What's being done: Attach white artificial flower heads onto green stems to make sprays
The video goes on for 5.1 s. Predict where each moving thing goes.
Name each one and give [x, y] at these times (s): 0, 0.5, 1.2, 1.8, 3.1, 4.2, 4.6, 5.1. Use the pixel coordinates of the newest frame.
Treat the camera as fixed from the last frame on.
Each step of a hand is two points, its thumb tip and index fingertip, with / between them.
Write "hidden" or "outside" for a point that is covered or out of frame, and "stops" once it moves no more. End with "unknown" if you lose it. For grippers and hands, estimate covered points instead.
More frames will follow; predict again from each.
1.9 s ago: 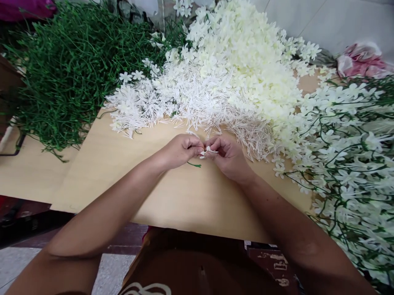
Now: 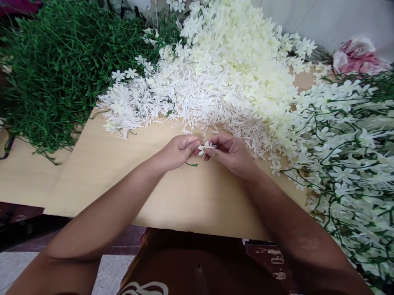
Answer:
green forked stem: [190, 164] [191, 168] [194, 167] [193, 157] [187, 160] stops
white flower head: [205, 148] [205, 152] [205, 150] [213, 153] [208, 164] stops
white flower head: hidden hidden hidden hidden [127, 62] [202, 126] [202, 128] [207, 129]
left hand: [209, 143]/[194, 155] [203, 145]/[193, 156] [207, 143]/[195, 156] [198, 146]/[195, 155] [126, 65]/[122, 66] [197, 132]/[199, 119] [197, 134]/[202, 122] [201, 132]/[203, 123]
right hand: [203, 152]/[206, 151] [200, 154]/[209, 151] [199, 151]/[211, 150] [214, 153]/[215, 153] [217, 128]/[216, 131] [210, 128]/[209, 132] [209, 129]/[205, 135] [207, 130]/[213, 130]

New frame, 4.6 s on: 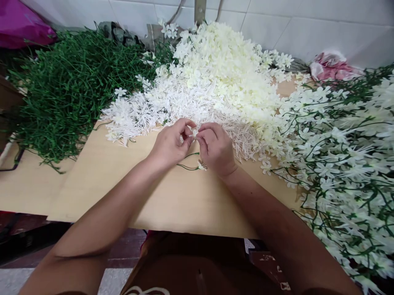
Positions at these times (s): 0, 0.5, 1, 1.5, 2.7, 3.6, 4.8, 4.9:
white flower head: [201, 166] [201, 166] [201, 166] [201, 166] [198, 164] [197, 157] stops
white flower head: [195, 134] [198, 134] [199, 137] [209, 140] [201, 148] stops
left hand: [191, 139]/[194, 128] [193, 137]/[194, 129] [206, 137]/[195, 141] [193, 152]/[194, 153] [201, 149]/[196, 151] [205, 146]/[194, 154] [211, 143]/[194, 154] [211, 144]/[194, 154]
right hand: [200, 135]/[197, 140] [198, 135]/[204, 135] [196, 140]/[201, 135] [210, 144]/[213, 141] [198, 150]/[204, 150] [194, 156]/[202, 150] [196, 154]/[202, 150] [196, 153]/[203, 150]

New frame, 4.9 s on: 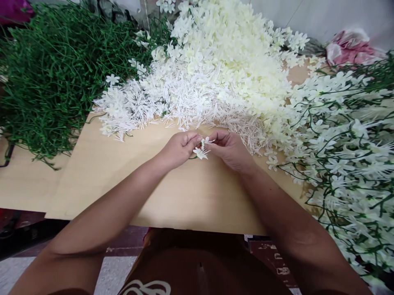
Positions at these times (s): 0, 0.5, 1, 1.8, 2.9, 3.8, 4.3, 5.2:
left hand: [216, 139]/[196, 150] [211, 140]/[196, 152] [210, 139]/[199, 151] [209, 147]/[195, 157] [185, 120]/[189, 127] [157, 103]/[159, 105] [161, 106]/[158, 103] [164, 94]/[167, 96]
right hand: [198, 149]/[206, 145] [198, 150]/[209, 147] [203, 144]/[206, 143] [198, 150]/[208, 149] outside [220, 103]/[216, 101] [222, 98]/[217, 91] [199, 112]/[198, 117]

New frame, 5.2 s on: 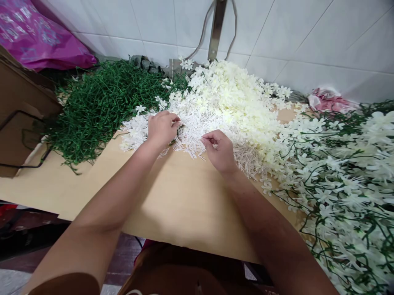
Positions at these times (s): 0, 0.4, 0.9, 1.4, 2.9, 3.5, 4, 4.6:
white flower head: hidden [194, 142] [192, 148] [198, 146] [210, 157] [208, 157] [205, 160] [203, 162]
left hand: [178, 122]/[180, 124] [197, 142]/[191, 140] [197, 148]/[193, 144] [179, 131]/[181, 132] [208, 160]/[206, 165] [208, 163]/[203, 167] [212, 160]/[196, 167] [209, 162]/[197, 168]
right hand: [204, 139]/[203, 142] [200, 141]/[201, 144] [197, 145]/[196, 151] [195, 148]/[200, 151] [212, 157]/[212, 157] [207, 155]/[211, 158] [203, 161]/[207, 161] [204, 162]/[207, 164]

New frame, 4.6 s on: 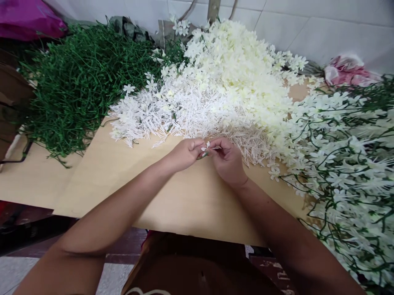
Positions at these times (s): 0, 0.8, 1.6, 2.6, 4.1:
green forked stem: [200, 157] [200, 158] [183, 181] stops
white flower head: [206, 148] [205, 149] [206, 171] stops
white flower head: hidden hidden hidden [222, 133] [215, 112]
left hand: [213, 148]/[199, 156] [212, 149]/[197, 156] [183, 131]/[186, 135] [223, 132]/[221, 133] [221, 107]/[213, 109]
right hand: [207, 148]/[210, 150] [206, 149]/[209, 152] [217, 131]/[217, 135] [223, 140]/[226, 136] [236, 127]/[234, 129]

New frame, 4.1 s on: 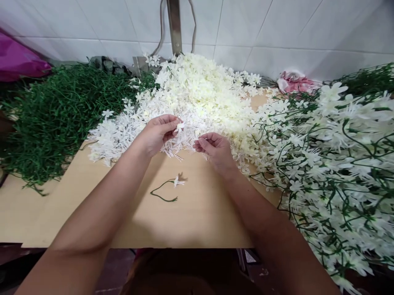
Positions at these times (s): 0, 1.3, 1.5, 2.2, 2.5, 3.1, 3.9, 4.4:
green forked stem: [158, 193] [158, 193] [158, 193] [158, 193] [158, 193] [170, 191] [171, 171] [165, 177]
white flower head: [178, 181] [178, 181] [178, 181] [178, 181] [178, 181] [178, 181] [186, 172] [178, 187]
white flower head: [180, 128] [189, 143] [190, 143] [191, 144] [191, 145] [188, 151] [183, 153] [183, 152]
left hand: [183, 123]/[178, 125] [192, 143]/[190, 144] [193, 143]/[191, 143] [187, 144]/[189, 141] [191, 144]/[187, 144] [164, 192]/[170, 196] [180, 149]/[176, 158] [180, 150]/[176, 158]
right hand: [196, 139]/[200, 140] [194, 142]/[195, 146] [194, 143]/[194, 146] [193, 144]/[196, 146] [188, 145]/[195, 142] [183, 153]/[190, 154] stops

